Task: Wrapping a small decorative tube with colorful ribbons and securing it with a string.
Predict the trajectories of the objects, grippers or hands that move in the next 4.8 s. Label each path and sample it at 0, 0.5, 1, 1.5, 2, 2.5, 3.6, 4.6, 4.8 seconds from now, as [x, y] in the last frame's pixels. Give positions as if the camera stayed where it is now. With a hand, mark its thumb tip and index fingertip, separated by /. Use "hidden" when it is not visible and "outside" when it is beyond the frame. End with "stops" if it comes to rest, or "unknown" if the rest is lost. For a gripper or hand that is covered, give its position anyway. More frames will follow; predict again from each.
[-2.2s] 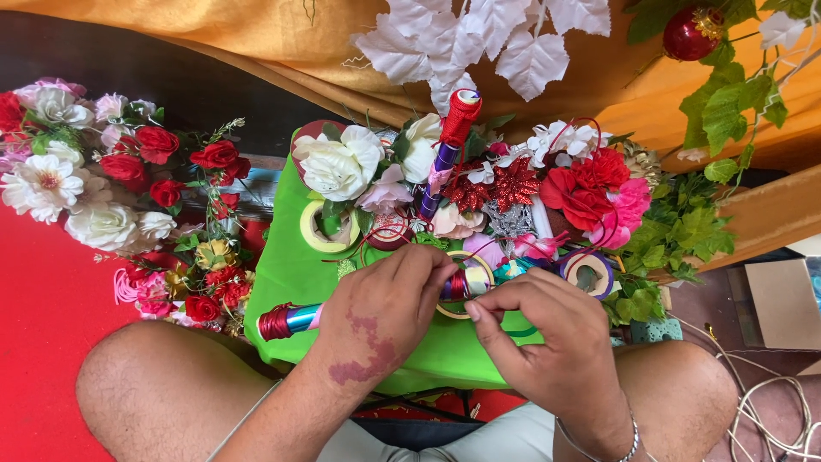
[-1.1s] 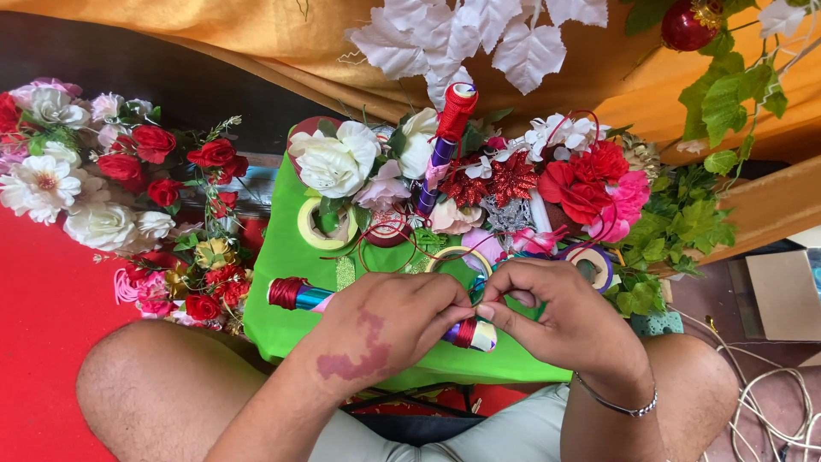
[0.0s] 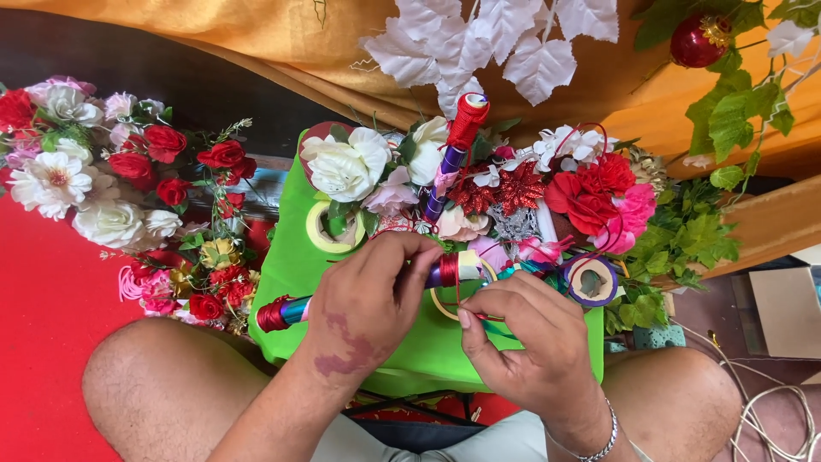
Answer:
ribbon-wrapped decorative tube: [369, 291] [385, 296] [390, 285] [428, 295] [419, 293] [412, 287] [399, 286] [420, 290] [420, 291]
red string: [457, 290] [451, 286] [456, 282] [458, 277] [462, 273] [453, 266] [477, 266] stops
left hand: [435, 257]/[427, 250] [429, 267]/[426, 259] [420, 248]/[416, 243] [437, 246]/[435, 256] [473, 296]/[439, 249] [464, 289]/[427, 247] [476, 280]/[454, 251] [476, 290]/[447, 248] [476, 289]/[452, 254]
right hand: [461, 308]/[471, 313] [479, 297]/[486, 298] [473, 320]/[478, 325] [481, 287]/[492, 296] [493, 276]/[500, 284] [485, 312]/[488, 256] [472, 281]/[489, 241] [481, 286]/[498, 250] [484, 286]/[501, 250]

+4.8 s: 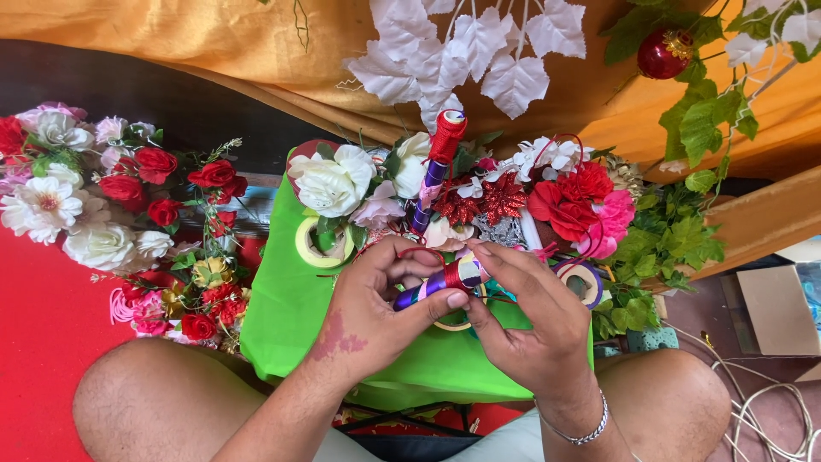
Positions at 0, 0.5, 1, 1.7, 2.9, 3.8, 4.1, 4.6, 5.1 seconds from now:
ribbon-wrapped decorative tube: [404, 300] [400, 304] [398, 304] [401, 353] [396, 300] [357, 273] [302, 260] [257, 262] [246, 268]
red string: [454, 276] [452, 275] [451, 273] [448, 311] [515, 266] [567, 263] [573, 254] [491, 274] [371, 280]
left hand: [459, 296]/[436, 263] [453, 290]/[439, 272] [453, 290]/[429, 284] [435, 317]/[451, 307] [440, 309]/[441, 272] [393, 299]/[390, 248] [341, 273]/[333, 225] [295, 267]/[292, 220] [289, 268]/[297, 224]
right hand: [466, 293]/[479, 257] [463, 291]/[480, 292] [462, 293]/[478, 297] [468, 330]/[483, 326] [624, 271]/[613, 271] [819, 329]/outside [786, 321]/[776, 262] [712, 355]/[711, 307] [372, 340]/[381, 336]

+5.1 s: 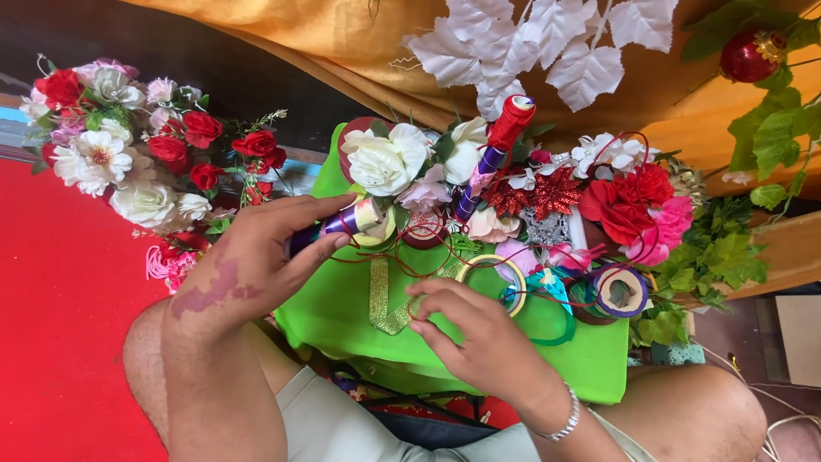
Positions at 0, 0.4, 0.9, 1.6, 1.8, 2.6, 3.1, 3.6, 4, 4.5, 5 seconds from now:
ribbon-wrapped decorative tube: [305, 237] [368, 269] [294, 227] [293, 228] [293, 225] [479, 222] [471, 250] [462, 261] [460, 271] [457, 257] [449, 262]
red string: [421, 263] [445, 263] [414, 275] [413, 287] [405, 286] [554, 270] [521, 255] [470, 255] [488, 227] [471, 254] [468, 259]
left hand: [347, 242]/[356, 198] [408, 278]/[427, 233] [331, 235]/[328, 182] [330, 223]/[326, 190] [330, 221]/[327, 189] [492, 220]/[507, 197] [468, 229]/[486, 229] [471, 258]/[493, 238] [469, 280]/[496, 251] [461, 241]/[477, 256] [448, 242]/[470, 239]
right hand: [417, 322]/[426, 319] [416, 304]/[426, 289] [436, 290]/[439, 287] [436, 242]/[416, 219] [444, 214]/[423, 199] [613, 263]/[621, 261] [561, 257]/[545, 259] [497, 252]/[509, 244] [516, 237]/[528, 240] [486, 261]/[499, 256] [491, 272]/[496, 267]

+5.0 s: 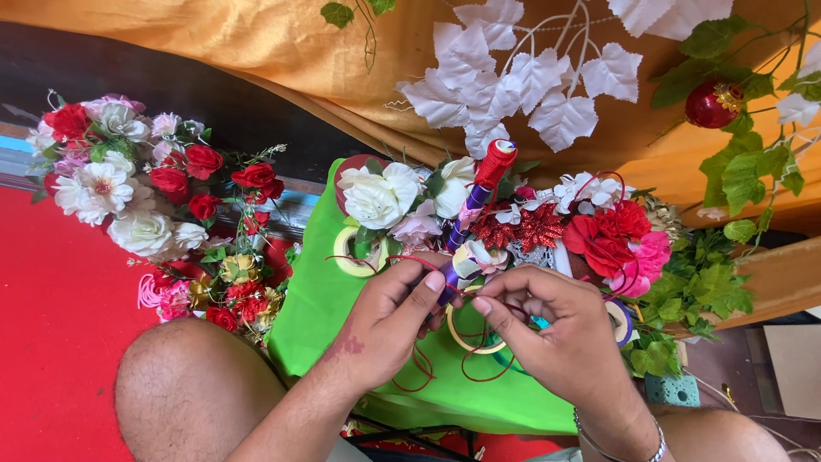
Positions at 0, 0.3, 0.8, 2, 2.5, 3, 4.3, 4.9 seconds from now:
ribbon-wrapped decorative tube: [439, 295] [433, 314] [413, 346] [430, 320] [421, 352] [417, 350] [422, 306] [440, 323]
red string: [457, 293] [457, 298] [464, 306] [457, 292] [473, 323] [478, 317] [459, 288] [463, 299]
left hand: [438, 277]/[458, 273] [462, 316]/[469, 315] [483, 349]/[464, 337] [446, 286]/[451, 290] [479, 362]/[465, 358] [485, 354]/[474, 339] [451, 289]/[456, 282] [451, 296]/[453, 302]
right hand: [479, 306]/[483, 300] [503, 312]/[498, 317] [485, 322]/[492, 329] [474, 315]/[486, 325] [496, 340]/[504, 338] [490, 326]/[500, 328] [474, 308]/[479, 309] [488, 314]/[488, 314]

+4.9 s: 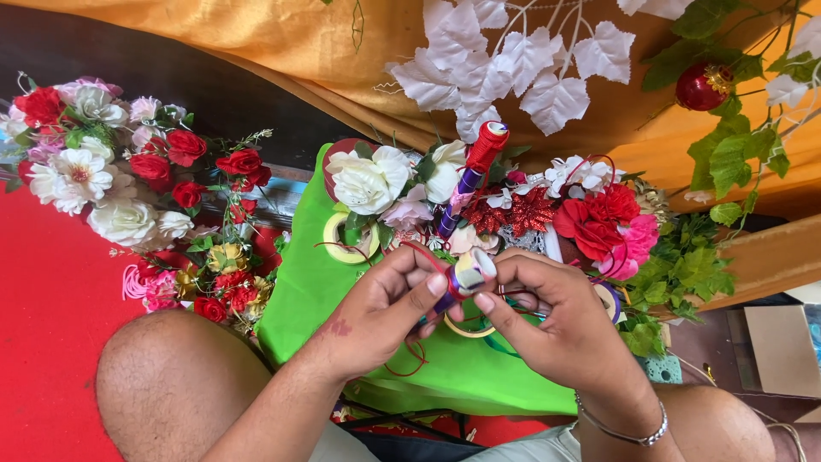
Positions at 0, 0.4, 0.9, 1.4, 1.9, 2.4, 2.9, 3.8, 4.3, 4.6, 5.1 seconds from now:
ribbon-wrapped decorative tube: [431, 308] [417, 344] [412, 305] [436, 308] [405, 337] [396, 316] [396, 309] [419, 315] [428, 354] [426, 347] [422, 333]
red string: [454, 284] [476, 330] [461, 283] [458, 284] [477, 323] [473, 294] [465, 285] [464, 306] [487, 347] [487, 337] [491, 319]
left hand: [443, 280]/[445, 286] [476, 352]/[459, 350] [456, 290]/[457, 274] [445, 285]/[449, 286] [478, 347]/[463, 333] [470, 312]/[473, 282] [460, 301]/[467, 272] [457, 318]/[461, 302] [488, 369]/[475, 351] [488, 350]/[474, 344] [483, 342]/[474, 322]
right hand: [479, 298]/[480, 297] [493, 316]/[506, 318] [473, 311]/[483, 313] [482, 302]/[496, 302] [493, 324]/[498, 323] [495, 293]/[508, 299] [474, 304]/[488, 308] [494, 312]/[487, 309] [484, 328]/[490, 325] [486, 312]/[480, 306] [495, 294]/[502, 276]

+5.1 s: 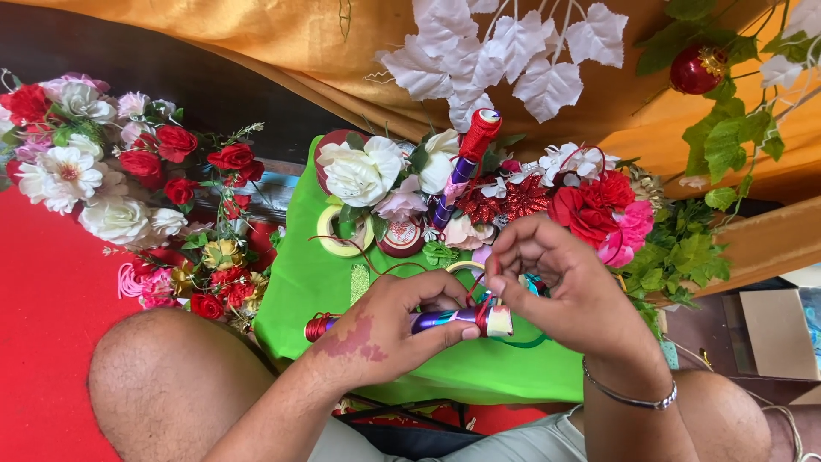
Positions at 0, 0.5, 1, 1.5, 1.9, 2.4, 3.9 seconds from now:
ribbon-wrapped decorative tube: [416, 323] [417, 314] [413, 315] [395, 311] [406, 290] [412, 319] [418, 305]
red string: [485, 308] [479, 296] [476, 301] [471, 296] [453, 272] stops
left hand: [477, 331]/[468, 312] [475, 325]/[464, 307] [474, 331]/[470, 310] [473, 312]/[459, 296] [446, 277]/[444, 265] [442, 273]/[443, 279] [443, 276]/[438, 266]
right hand: [489, 284]/[495, 265] [490, 279]/[483, 270] [492, 267]/[478, 260] [488, 304]/[488, 302] [467, 307]/[480, 309] [464, 306]/[473, 312] [482, 286]/[492, 287]

